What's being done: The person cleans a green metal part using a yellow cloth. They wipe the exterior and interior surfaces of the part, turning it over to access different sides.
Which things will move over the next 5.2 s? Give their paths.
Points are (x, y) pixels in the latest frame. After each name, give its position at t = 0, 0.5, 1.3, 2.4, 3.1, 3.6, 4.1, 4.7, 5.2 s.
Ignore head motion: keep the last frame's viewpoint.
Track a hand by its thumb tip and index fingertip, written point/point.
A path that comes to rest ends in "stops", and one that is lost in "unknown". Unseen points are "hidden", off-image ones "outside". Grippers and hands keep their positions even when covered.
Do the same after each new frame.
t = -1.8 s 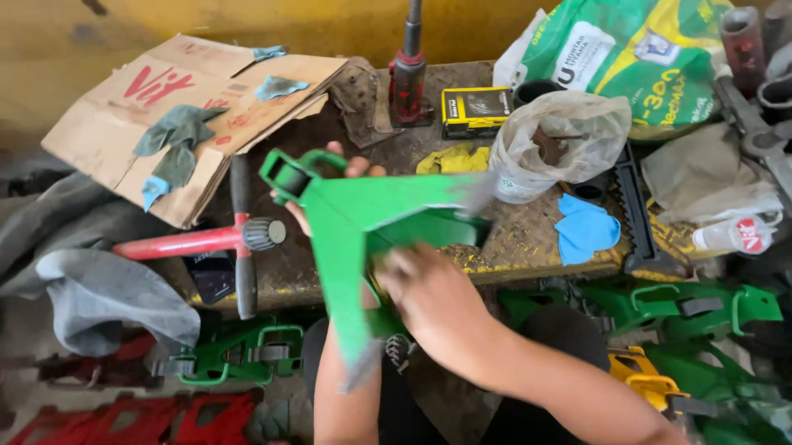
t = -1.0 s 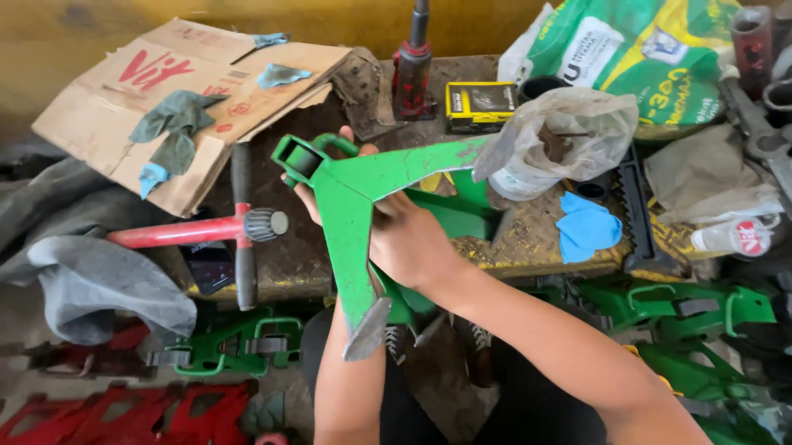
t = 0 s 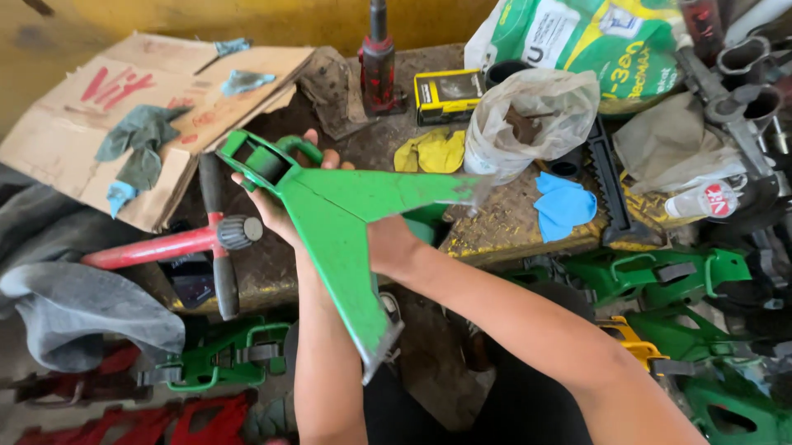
green metal jack stand: (340, 216) (336, 194) (345, 194) (326, 214) (357, 210) (340, 195) (340, 192) (334, 185) (328, 234)
yellow wiping cloth: hidden hidden hidden (395, 227) (411, 223) (421, 221) (405, 168) (389, 241) (377, 295)
left hand: (239, 187)/(298, 143) (245, 179)/(274, 139) (235, 185)/(272, 134) (236, 192)/(293, 136) (240, 179)/(277, 134) (229, 176)/(261, 135) (244, 173)/(280, 135) (235, 184)/(277, 135) (294, 182)/(312, 151)
right hand: (322, 229)/(314, 205) (313, 218)/(304, 189) (352, 254)/(346, 228) (430, 259)/(408, 223) (372, 246)/(357, 210) (448, 252)/(430, 233) (411, 171)/(397, 153) (380, 233)/(364, 210) (337, 262)/(336, 250)

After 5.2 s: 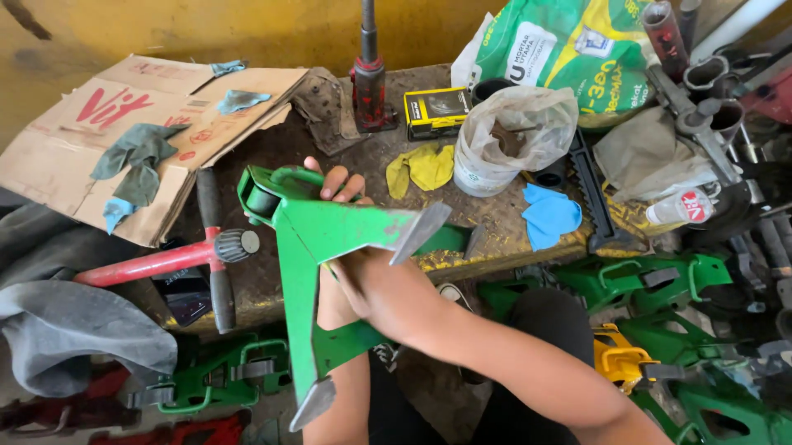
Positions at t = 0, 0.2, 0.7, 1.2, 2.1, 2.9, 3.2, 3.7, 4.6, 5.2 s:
green metal jack stand: (324, 241) (327, 245) (330, 234) (316, 248) (350, 257) (342, 257) (314, 256) (288, 250) (282, 250) (282, 228)
yellow wiping cloth: (372, 295) (368, 315) (321, 313) hidden hidden hidden hidden (317, 283) (352, 263) (276, 234)
left hand: (292, 192)/(309, 163) (275, 204)/(314, 165) (285, 195)/(329, 151) (291, 192)/(299, 163) (245, 222)/(321, 167) (232, 226)/(291, 167) (264, 198)/(280, 165) (257, 174)/(270, 174) (255, 188)/(253, 164) (310, 202)/(286, 201)
right hand: (333, 265)/(332, 254) (373, 337)/(360, 314) (322, 312)/(305, 291) (324, 271)/(323, 261) (364, 250)/(353, 247) (363, 319)/(352, 296) (325, 270)/(320, 250) (349, 290)/(319, 263) (350, 276)/(337, 253) (303, 250)/(275, 210)

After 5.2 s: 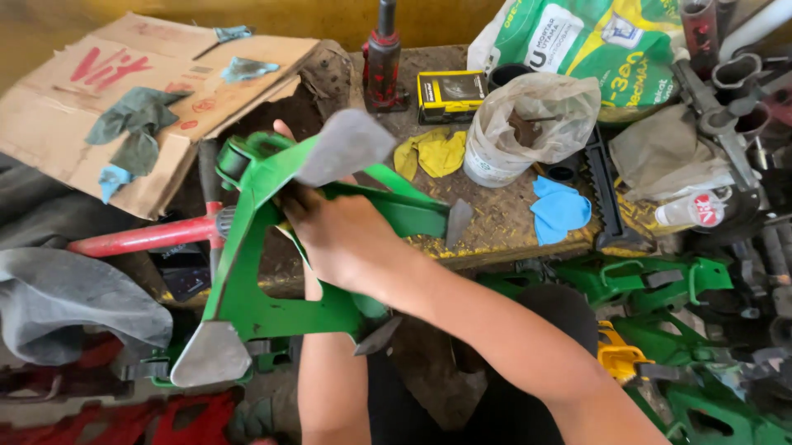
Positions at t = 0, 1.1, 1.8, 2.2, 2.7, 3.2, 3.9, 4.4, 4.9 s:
green metal jack stand: (291, 216) (318, 224) (315, 224) (322, 226) (333, 234) (304, 254) (295, 258) (322, 225) (335, 182)
yellow wiping cloth: (287, 225) (372, 230) (402, 224) (385, 236) (369, 263) (353, 290) (342, 292) (362, 257) (492, 219)
left hand: (322, 190)/(296, 188) (226, 207)/(286, 145) (216, 208)/(276, 151) (219, 224)/(276, 150) (206, 225)/(272, 157) (236, 212)/(245, 172) (228, 235)/(243, 169) (238, 214)/(276, 156) (213, 205)/(235, 143)
right hand: (315, 243)/(286, 199) (360, 271)/(331, 238) (424, 255)/(411, 229) (404, 251)/(394, 222) (392, 240)/(395, 227) (374, 315)/(366, 287) (338, 293)/(329, 270) (368, 274)/(367, 259) (511, 221)/(502, 200)

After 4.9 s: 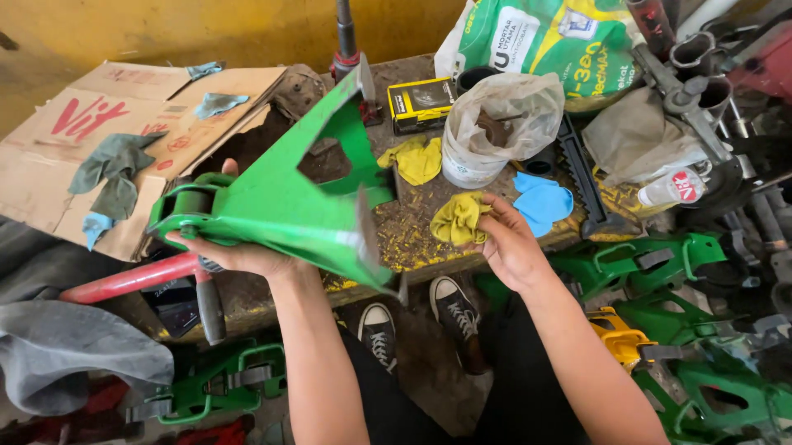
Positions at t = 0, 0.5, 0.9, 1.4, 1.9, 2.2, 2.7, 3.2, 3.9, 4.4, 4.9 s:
green metal jack stand: (297, 204) (338, 198) (361, 194) (393, 204) (416, 226) (412, 232) (414, 233) (416, 247) (413, 244) (409, 240) (407, 239)
yellow wiping cloth: (460, 219) (446, 211) (436, 206) hidden hidden hidden (447, 187) (436, 160) (432, 167) (443, 160) (438, 164)
left hand: (175, 243)/(192, 180) (269, 231)/(254, 170) (357, 211)/(306, 169) (420, 214)/(364, 174) (431, 254)/(427, 221) (429, 263)/(436, 235) (425, 278)/(437, 245) (429, 289)/(452, 269) (428, 287)/(451, 259) (430, 287)/(444, 247) (427, 289)/(444, 250)
right hand: (478, 219)/(467, 199) (453, 150)/(434, 158) (423, 166)/(429, 190) (433, 176)/(455, 195) (438, 155)/(441, 172) (438, 156)/(427, 172) (455, 150)/(433, 169) (419, 156)/(426, 164) (423, 171)/(422, 159) (432, 165)/(427, 157) (423, 161)/(424, 159)

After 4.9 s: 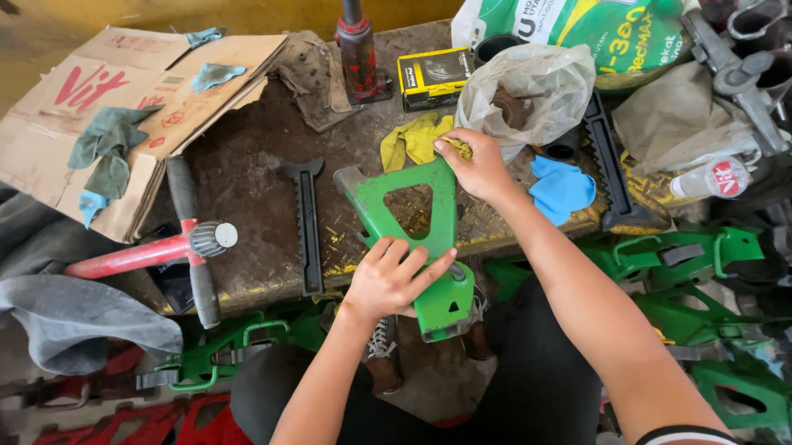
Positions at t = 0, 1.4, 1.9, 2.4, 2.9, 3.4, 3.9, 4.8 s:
yellow wiping cloth: (455, 148) hidden (451, 147) (328, 175) (334, 190) (329, 180) (339, 172) (342, 173)
left hand: (434, 288)/(454, 250) (435, 293)/(452, 249) (427, 305)/(457, 261) (417, 307)/(449, 254) (426, 300)/(446, 251) stops
right hand: (439, 145)/(440, 142) (465, 141)/(456, 158) (457, 141)/(457, 144) (317, 182)/(329, 173) (306, 175)/(323, 174) (324, 162)/(325, 172) (322, 178)/(329, 183) (337, 156)/(334, 163)

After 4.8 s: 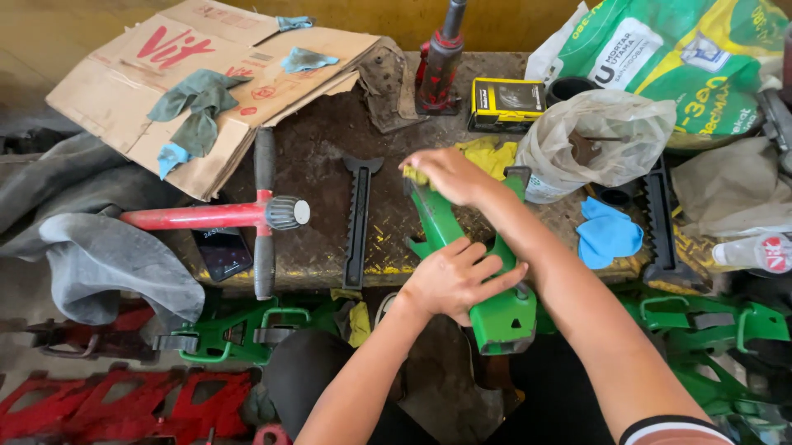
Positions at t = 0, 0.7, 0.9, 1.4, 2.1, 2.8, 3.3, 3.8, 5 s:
green metal jack stand: (473, 247) (471, 253) (470, 250) (475, 258) (469, 254) (482, 239) (490, 233) (488, 234) (488, 227)
yellow wiping cloth: (415, 174) (414, 178) (416, 172) (407, 178) (396, 185) (555, 192) (538, 243) (529, 242) (520, 227)
left hand: (477, 310)/(526, 266) (474, 316)/(523, 276) (474, 315)/(521, 275) (476, 321)/(522, 283) (472, 313)/(508, 277) (490, 297)/(506, 257) (495, 287)/(505, 234) (493, 289)/(502, 237) (489, 267)/(486, 208)
right hand: (415, 157)/(406, 163) (398, 182)/(401, 174) (397, 175)/(403, 175) (391, 204)/(383, 195) (417, 191)/(396, 187) (531, 193)/(531, 184) (515, 247)/(513, 239) (507, 246)/(510, 234) (515, 230)/(494, 206)

